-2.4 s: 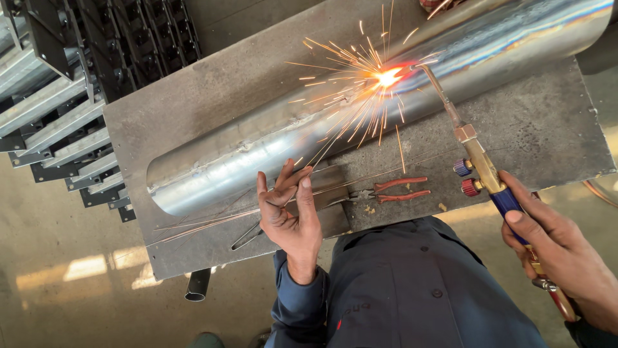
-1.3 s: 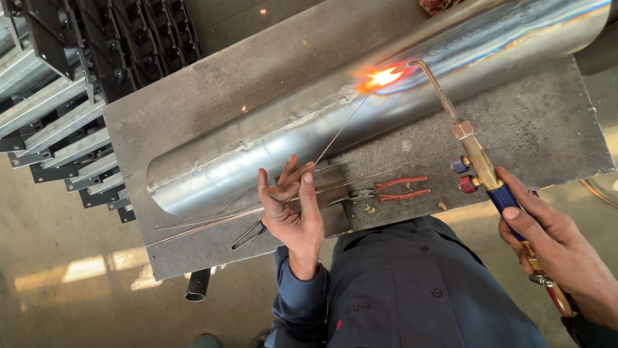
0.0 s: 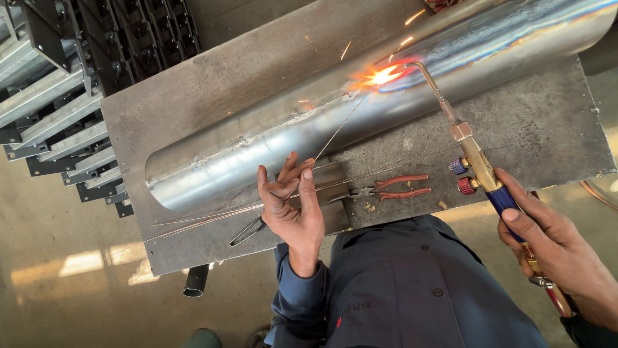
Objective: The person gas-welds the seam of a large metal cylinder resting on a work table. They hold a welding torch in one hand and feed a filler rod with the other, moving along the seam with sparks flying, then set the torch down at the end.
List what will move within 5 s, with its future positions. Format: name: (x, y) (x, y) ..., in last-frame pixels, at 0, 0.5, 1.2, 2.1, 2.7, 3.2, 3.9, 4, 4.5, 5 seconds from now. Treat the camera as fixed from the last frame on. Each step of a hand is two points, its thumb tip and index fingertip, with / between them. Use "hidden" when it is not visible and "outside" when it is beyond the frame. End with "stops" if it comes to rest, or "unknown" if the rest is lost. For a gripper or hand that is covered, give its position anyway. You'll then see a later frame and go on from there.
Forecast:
gas welding torch with blue handle: (478, 161) (479, 161) (473, 163) (537, 168) (584, 161) (498, 164) (462, 159) (470, 156) (515, 142) (484, 137)
thin metal filler rod: (340, 129) (341, 128) (331, 137) (389, 192) (444, 182) (381, 186) (288, 161) (302, 164) (349, 153) (293, 116)
left hand: (306, 171)/(296, 186) (310, 170)/(302, 181) (305, 172)/(280, 163) (378, 200)/(368, 204) (432, 202)/(428, 201) (357, 193)/(351, 191) (239, 185)/(238, 180) (252, 189)/(252, 186) (302, 196)/(297, 199) (244, 164)/(241, 169)
right hand: (507, 215)/(501, 179) (510, 216)/(503, 178) (502, 219)/(496, 180) (546, 238)/(541, 189) (608, 227)/(591, 176) (507, 228)/(513, 184) (463, 223)/(476, 188) (475, 221)/(485, 185) (535, 200)/(530, 163) (489, 203)/(498, 164)

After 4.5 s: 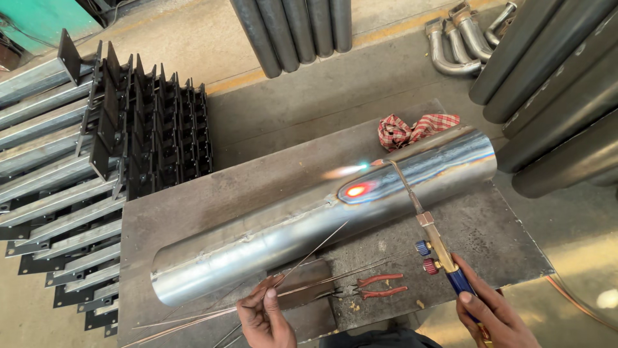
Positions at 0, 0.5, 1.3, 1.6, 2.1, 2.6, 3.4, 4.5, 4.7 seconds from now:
gas welding torch with blue handle: (439, 248) (423, 245) (407, 255) (411, 260) (410, 264) (410, 264) (409, 264) stops
thin metal filler rod: (312, 253) (269, 223) (274, 227) (291, 217) stops
left hand: (271, 290)/(266, 293) (226, 259)/(223, 264) (247, 250)/(238, 256) (256, 247)/(245, 256) (258, 246)/(247, 255) (259, 246)/(246, 256) (260, 245)/(250, 255) (261, 246)/(252, 255) (262, 248)/(256, 255)
right hand: (462, 297)/(456, 266) (437, 304)/(439, 269) (426, 309)/(429, 276) (430, 314)/(430, 281) (429, 318)/(429, 285) (430, 318)/(429, 285) (429, 319)/(429, 286) (426, 321)/(426, 288) (424, 320)/(424, 289)

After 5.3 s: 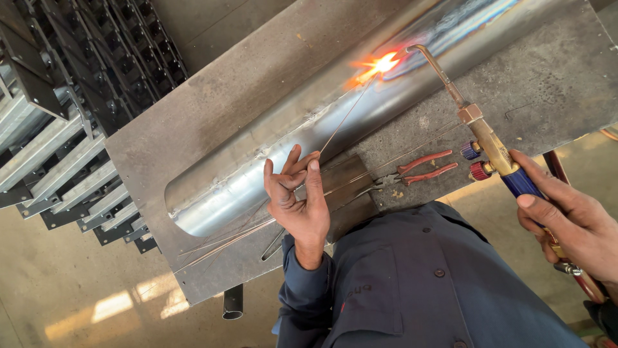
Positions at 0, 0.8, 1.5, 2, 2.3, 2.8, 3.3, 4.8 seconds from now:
left hand: (314, 163)/(307, 178) (315, 160)/(310, 175) (314, 155)/(304, 173) (316, 154)/(307, 173) (315, 154)/(306, 174) (316, 156)/(307, 174) (316, 153)/(307, 173) (317, 150)/(308, 170)

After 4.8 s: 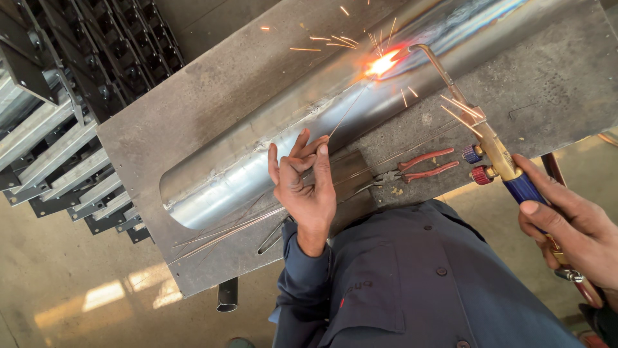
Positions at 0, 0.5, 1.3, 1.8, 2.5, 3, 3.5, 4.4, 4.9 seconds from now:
gas welding torch with blue handle: (493, 148) (494, 148) (483, 147) stops
right hand: (528, 208)/(522, 169) (530, 208)/(522, 168) (524, 208)/(515, 170) (523, 209)/(511, 172) stops

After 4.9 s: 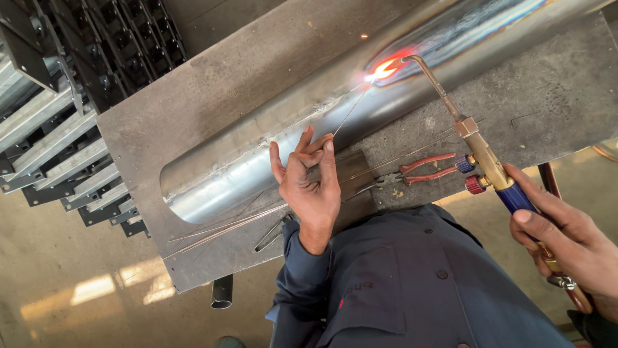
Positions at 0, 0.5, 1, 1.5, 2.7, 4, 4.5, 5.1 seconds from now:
gas welding torch with blue handle: (485, 157) (488, 154) (484, 153) (484, 155) (485, 156) (486, 153) (506, 155) (580, 134)
thin metal filler rod: (351, 110) (353, 110) (353, 108) (351, 108) (349, 107) (355, 104) (348, 104) (374, 119)
left hand: (329, 145)/(321, 160) (333, 142)/(326, 158) (333, 140)/(326, 157) (332, 140)/(326, 156) (332, 138)/(325, 154) (337, 132)/(329, 149) (334, 134)/(326, 148) (374, 150)/(358, 141)
right hand: (520, 215)/(512, 175) (520, 214)/(515, 176) (516, 211)/(512, 173) (517, 213)/(512, 175) (523, 214)/(511, 175) (519, 211)/(512, 176) (535, 221)/(533, 179) (585, 189)/(570, 134)

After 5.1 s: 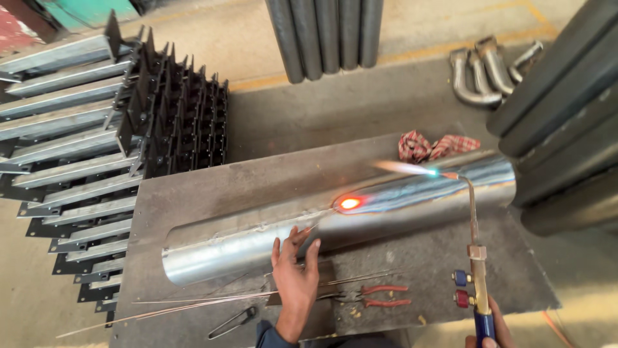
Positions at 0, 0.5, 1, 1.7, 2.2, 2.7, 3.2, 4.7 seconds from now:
gas welding torch with blue handle: (480, 284) (532, 287) (500, 293) (489, 331) (588, 312) outside (548, 303) (513, 340)
left hand: (315, 243)/(306, 234) (367, 290)/(336, 277) (403, 336)/(393, 333) outside (337, 250)/(320, 236) (325, 221)/(327, 227) (502, 341)/(500, 336) (499, 344)/outside
right hand: (483, 332)/(478, 286) (516, 304)/(528, 257) (496, 338)/(499, 290) outside outside/(572, 343) outside outside/(553, 333) outside

